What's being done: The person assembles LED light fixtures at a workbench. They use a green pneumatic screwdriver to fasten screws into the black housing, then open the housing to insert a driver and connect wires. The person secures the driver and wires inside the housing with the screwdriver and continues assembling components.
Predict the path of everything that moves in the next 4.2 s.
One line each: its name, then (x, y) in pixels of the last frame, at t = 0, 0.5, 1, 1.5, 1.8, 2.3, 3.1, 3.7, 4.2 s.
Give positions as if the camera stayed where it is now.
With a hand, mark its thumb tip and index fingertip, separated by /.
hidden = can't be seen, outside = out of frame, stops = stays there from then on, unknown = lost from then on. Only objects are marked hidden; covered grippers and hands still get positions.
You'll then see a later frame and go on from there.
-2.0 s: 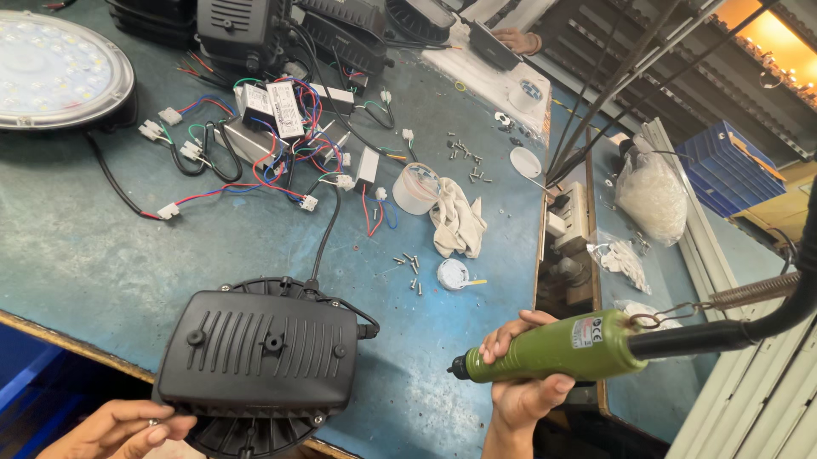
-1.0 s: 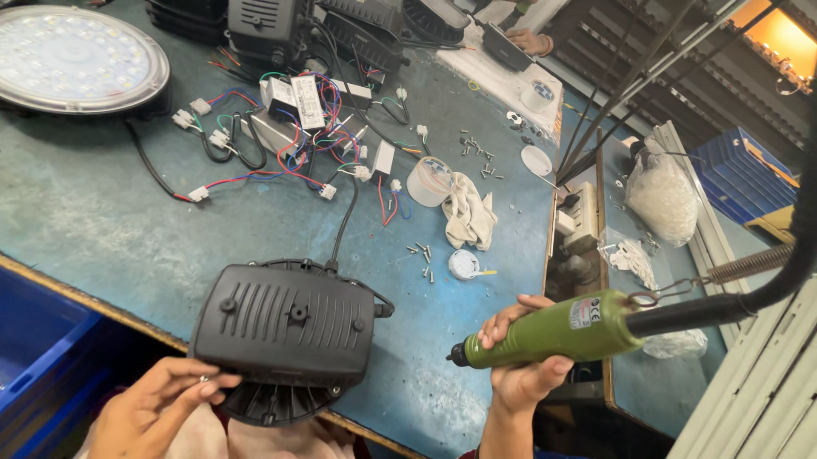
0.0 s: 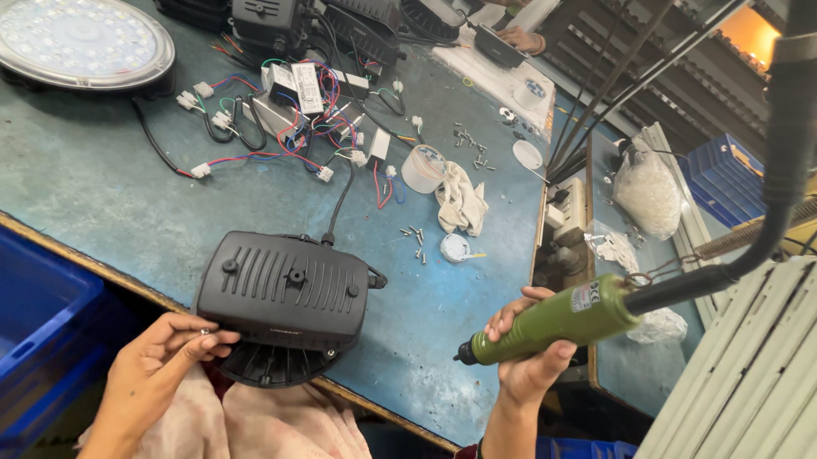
green pneumatic screwdriver: (549, 325) (570, 341) (545, 302) (538, 268) (567, 219) (586, 216) (600, 223) (608, 228) (609, 227)
small silver screw: (204, 333) (202, 333) (193, 350) (224, 326) (323, 263) (274, 286) (271, 285) (269, 284) (273, 279)
left hand: (204, 338)/(213, 328) (201, 340)/(212, 330) (206, 348)/(200, 337) (248, 317)/(246, 302) (315, 275)/(318, 265) (274, 293)/(278, 280) (271, 292)/(275, 281) (263, 292)/(272, 278) (271, 285)/(279, 274)
right hand: (570, 353)/(526, 293) (594, 368)/(548, 307) (562, 324)/(525, 275) (552, 286)/(519, 244) (581, 232)/(552, 197) (598, 225)/(570, 199) (611, 235)/(580, 204) (616, 241)/(585, 206) (618, 240)/(584, 206)

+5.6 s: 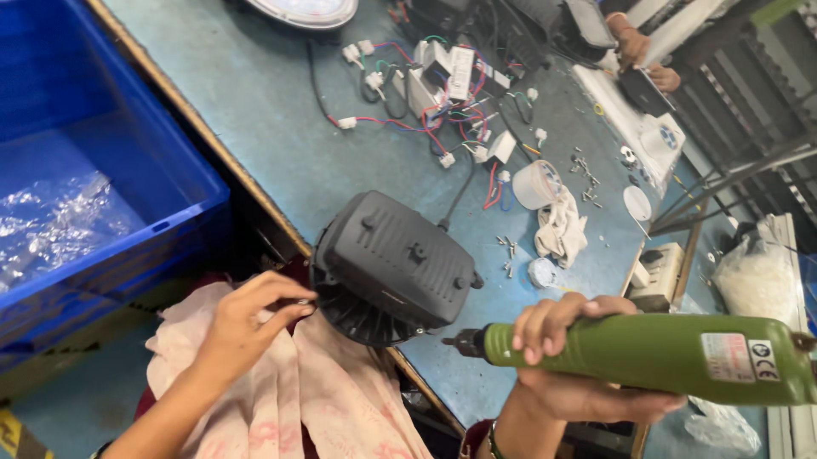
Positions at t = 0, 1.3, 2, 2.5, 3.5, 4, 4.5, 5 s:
green pneumatic screwdriver: (632, 353) (524, 264) (491, 212) (484, 215) (479, 231) (464, 229) (466, 225) (605, 385)
round LED fixture with ribbed black cover: (393, 268) (393, 268) (376, 267) (374, 269) (393, 271) (392, 270) (388, 267) (408, 277)
small silver screw: (308, 301) (340, 279) hidden hidden hidden hidden hidden hidden
left hand: (305, 308)/(309, 293) (334, 285)/(333, 273) (363, 320)/(324, 227) (371, 302)/(343, 221) (363, 300)/(377, 304) (364, 297)/(376, 301) (364, 296)/(375, 298) (418, 268)/(415, 223)
right hand: (694, 416)/(592, 318) (575, 320)/(473, 236) (545, 258)/(436, 200) (523, 264)/(427, 201) (508, 291)/(415, 216) (495, 287)/(402, 221) (498, 271)/(410, 219) outside/(550, 342)

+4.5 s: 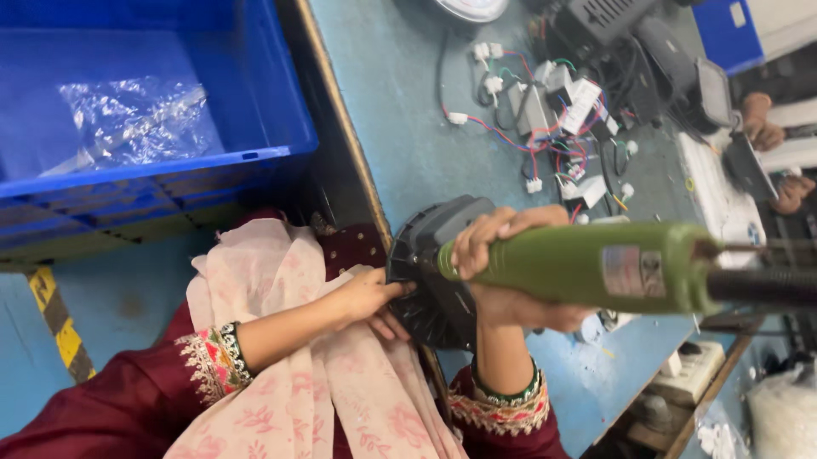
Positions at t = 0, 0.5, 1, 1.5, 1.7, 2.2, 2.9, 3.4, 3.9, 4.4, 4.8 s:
green pneumatic screwdriver: hidden (678, 454) (658, 428) (668, 420) outside outside (774, 364) outside outside (709, 192) (615, 138)
round LED fixture with ribbed black cover: (440, 268) (485, 291) (459, 276) (459, 277) (455, 279) (453, 276) (456, 273) (459, 277) (459, 275) (453, 276) (451, 277)
left hand: (411, 287)/(417, 293) (500, 287)/(509, 241) (528, 302)/(520, 279) (523, 295)/(516, 275) (514, 295)/(518, 271) (499, 296)/(508, 282) (491, 293)/(501, 278) (499, 300)/(510, 274) (464, 314)/(480, 286) (462, 315)/(475, 289) (459, 313)/(473, 289)
right hand: (597, 324)/(512, 237) outside/(607, 409) outside/(588, 400) outside/(582, 393) outside/(645, 430) outside/(643, 362) (684, 405)/(604, 305) (676, 390)/(599, 300) (687, 264)/(599, 192) (648, 242)/(564, 181) (554, 164)/(564, 142)

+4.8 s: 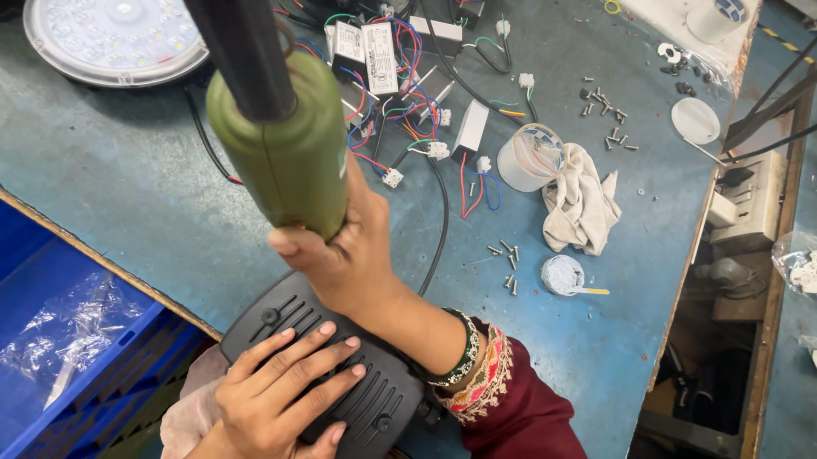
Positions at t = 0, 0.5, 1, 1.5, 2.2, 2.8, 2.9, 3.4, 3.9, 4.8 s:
green pneumatic screwdriver: (287, 159) (309, 187) hidden hidden hidden hidden hidden hidden hidden hidden
round LED fixture with ribbed black cover: (325, 367) (325, 360) (321, 402) (336, 353) (325, 346) (221, 199) (184, 188) (150, 184) (125, 197) outside
left hand: (341, 415)/(354, 367) (332, 407)/(351, 367) (333, 401)/(353, 356) (291, 391)/(314, 392) (276, 369)/(291, 362) (108, 210)/(112, 171) (46, 175)/(61, 143) outside/(43, 174) (19, 214)/(53, 195) outside
right hand: (279, 221)/(302, 165) (322, 237)/(290, 220) (491, 206)/(394, 126) (606, 374)/(674, 270) (443, 370)/(451, 294) (389, 55)/(373, 39) outside (332, 148)/(302, 134) (291, 155)/(243, 171) (144, 188)/(138, 152)

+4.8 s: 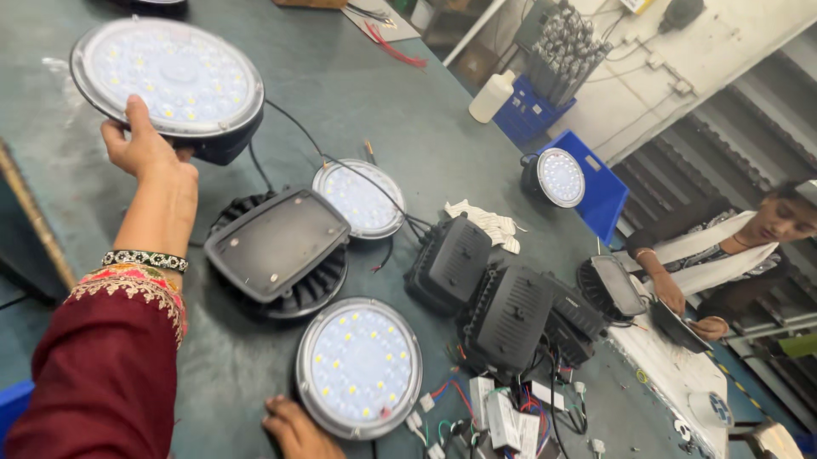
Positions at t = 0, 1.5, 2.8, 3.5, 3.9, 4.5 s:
round LED fixture with ribbed black cover: (170, 87) (252, 115) stops
round finned LED fixture with flat grey plate: (277, 250) (295, 260) outside outside outside outside
left hand: (125, 83)/(121, 93) (288, 251)/(273, 238) outside outside outside outside
right hand: (257, 456)/(268, 414) (266, 446)/(267, 426) outside outside outside outside

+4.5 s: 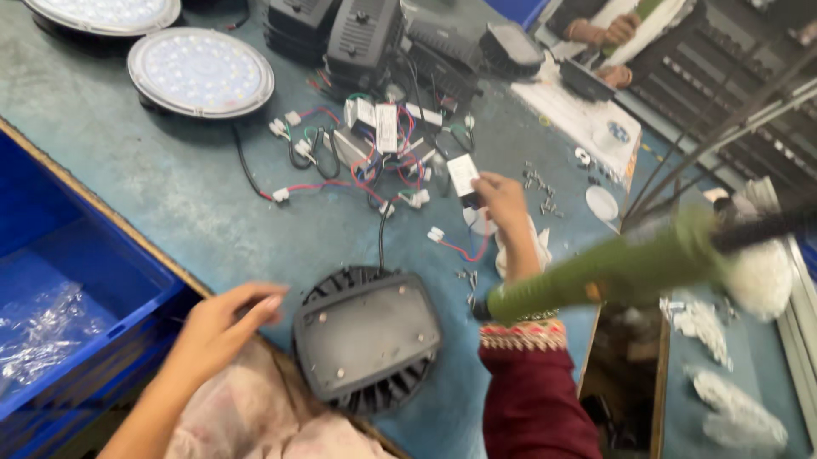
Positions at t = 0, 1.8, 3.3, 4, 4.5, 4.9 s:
white LED driver with wires: (465, 177) hidden (488, 381) stops
black rectangular housing cover with cable: (364, 31) outside (367, 301) stops
left hand: (273, 303)/(280, 293) outside (339, 405)/(366, 378) (366, 411)/(382, 372) stops

